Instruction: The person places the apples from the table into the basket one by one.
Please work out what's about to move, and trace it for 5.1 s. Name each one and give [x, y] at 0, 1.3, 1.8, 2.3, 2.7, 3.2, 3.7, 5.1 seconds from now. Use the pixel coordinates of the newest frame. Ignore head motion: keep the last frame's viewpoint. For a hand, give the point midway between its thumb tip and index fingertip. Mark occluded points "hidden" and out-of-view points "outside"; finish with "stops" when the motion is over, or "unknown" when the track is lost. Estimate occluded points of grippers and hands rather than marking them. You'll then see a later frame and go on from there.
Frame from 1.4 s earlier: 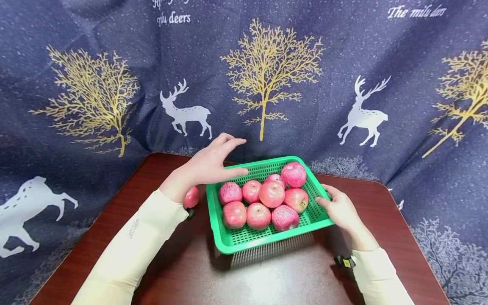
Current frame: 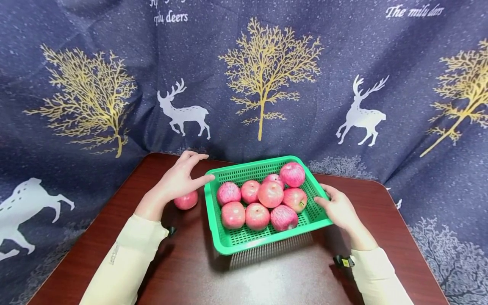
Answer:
red apple: [185, 199] [185, 199] [185, 199] [185, 199] [185, 199] [187, 196] [188, 195] [179, 184]
left hand: [208, 167] [202, 174] [198, 177] [196, 186] [197, 194] [196, 197] [195, 197] [185, 182]

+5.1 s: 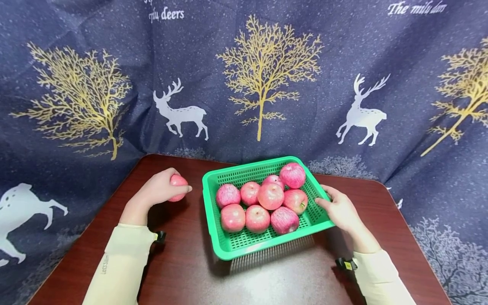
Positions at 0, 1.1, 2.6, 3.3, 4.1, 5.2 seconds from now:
red apple: [176, 187] [185, 176] [220, 173] [236, 176] [255, 180] [279, 180]
left hand: [183, 184] [192, 171] [227, 173] [244, 176] [263, 184] [289, 183]

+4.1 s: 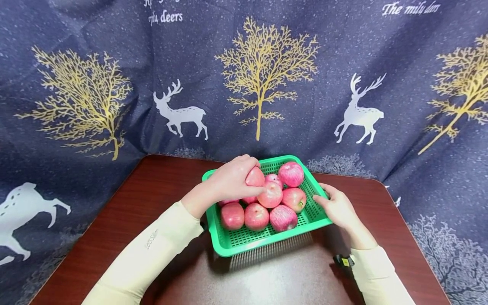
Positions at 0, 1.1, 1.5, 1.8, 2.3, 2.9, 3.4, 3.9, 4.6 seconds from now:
red apple: [253, 178] [276, 178] [289, 184] [295, 190] [296, 197] [301, 204] [306, 206] [308, 208] [310, 208]
left hand: [261, 182] [286, 181] [298, 189] [302, 194] [303, 203] [307, 211] [314, 211] stops

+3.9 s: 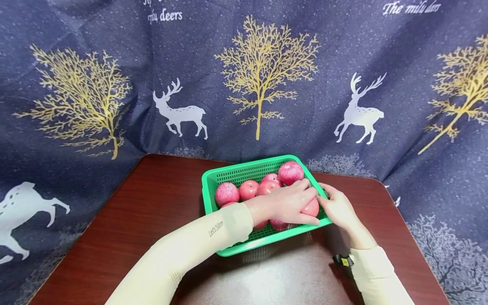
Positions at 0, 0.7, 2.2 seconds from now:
left hand: [316, 212] [317, 211] [296, 184]

